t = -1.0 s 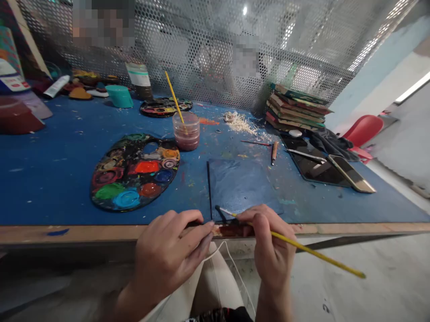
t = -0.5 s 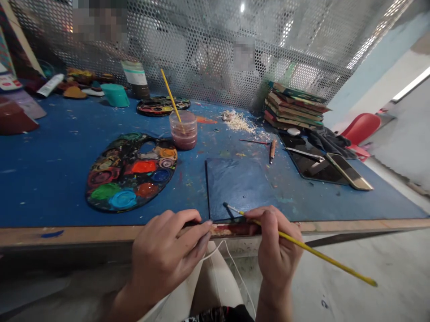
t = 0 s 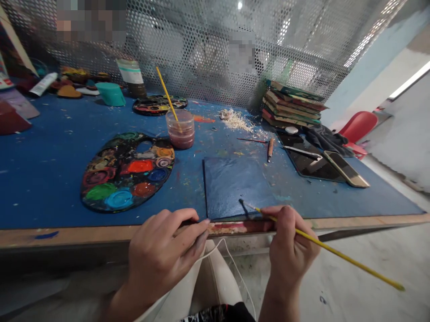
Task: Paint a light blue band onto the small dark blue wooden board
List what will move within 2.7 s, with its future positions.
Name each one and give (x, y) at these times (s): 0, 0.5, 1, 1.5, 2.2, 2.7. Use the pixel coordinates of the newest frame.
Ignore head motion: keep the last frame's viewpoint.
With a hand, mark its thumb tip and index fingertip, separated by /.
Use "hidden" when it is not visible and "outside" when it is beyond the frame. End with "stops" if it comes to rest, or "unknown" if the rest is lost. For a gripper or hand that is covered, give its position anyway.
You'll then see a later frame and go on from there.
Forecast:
yellow-handled paintbrush with silver ferrule: (314, 241) (339, 243) (370, 256) (361, 253) (258, 142) (263, 148)
left hand: (200, 227)/(207, 225) (200, 227)/(206, 225) (199, 226)/(207, 226) (200, 227)/(207, 227) (194, 226)/(200, 230) (197, 209)/(200, 215)
right hand: (284, 210)/(263, 217) (312, 210)/(287, 216) (389, 247)/(351, 230) (357, 227)/(353, 221) (227, 144)/(229, 164) (228, 165)/(246, 174)

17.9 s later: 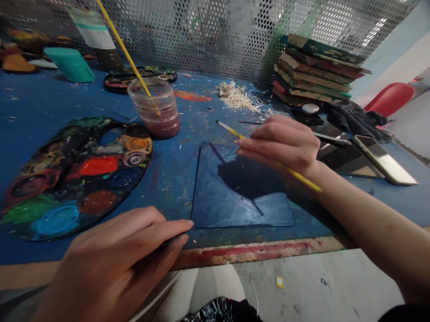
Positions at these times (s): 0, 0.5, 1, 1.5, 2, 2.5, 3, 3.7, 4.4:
yellow-handled paintbrush with silver ferrule: (269, 156) (294, 120) (292, 101) (301, 100) (296, 102) (274, 110) (269, 114) (263, 115) (269, 113)
right hand: (243, 153)/(239, 153) (262, 114)/(261, 107) (269, 107)/(270, 108) (286, 92)/(283, 107) (287, 91)/(284, 107) (266, 100)/(265, 113) (261, 104)/(258, 116) (256, 104)/(254, 114) (262, 104)/(259, 114)

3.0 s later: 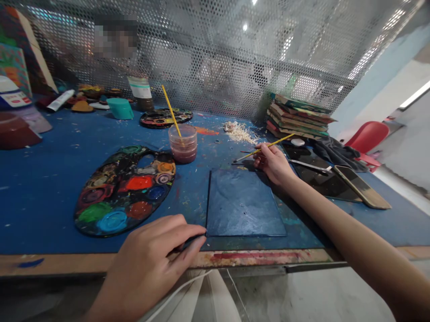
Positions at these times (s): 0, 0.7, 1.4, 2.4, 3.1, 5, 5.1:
yellow-handled paintbrush with silver ferrule: (265, 148) (260, 148) (265, 147) (152, 128) (61, 176) (248, 130) (279, 132)
left hand: (200, 237)/(205, 236) (200, 239)/(205, 241) (201, 241)/(203, 243) (204, 250)/(205, 252) (205, 249)/(198, 256) (200, 245)/(198, 254) (198, 242)/(195, 254)
right hand: (259, 141)/(257, 149) (255, 141)/(254, 148) (259, 142)/(258, 147) (126, 88)/(164, 114) (36, 143)/(87, 178) (276, 26)/(296, 71) (292, 79)/(306, 104)

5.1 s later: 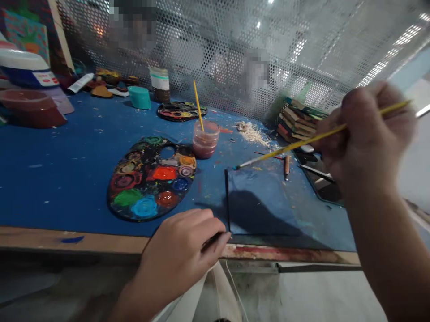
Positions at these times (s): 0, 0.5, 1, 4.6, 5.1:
yellow-handled paintbrush with silver ferrule: (322, 136) (288, 181) (292, 186) (284, 189) (285, 189)
left hand: (224, 231)/(220, 242) (223, 228)/(224, 227) (220, 232)/(224, 229) (219, 233)/(218, 235) (218, 236)/(221, 237)
right hand: (349, 90)/(358, 114) (316, 162)/(296, 179) (310, 174)/(294, 188) stops

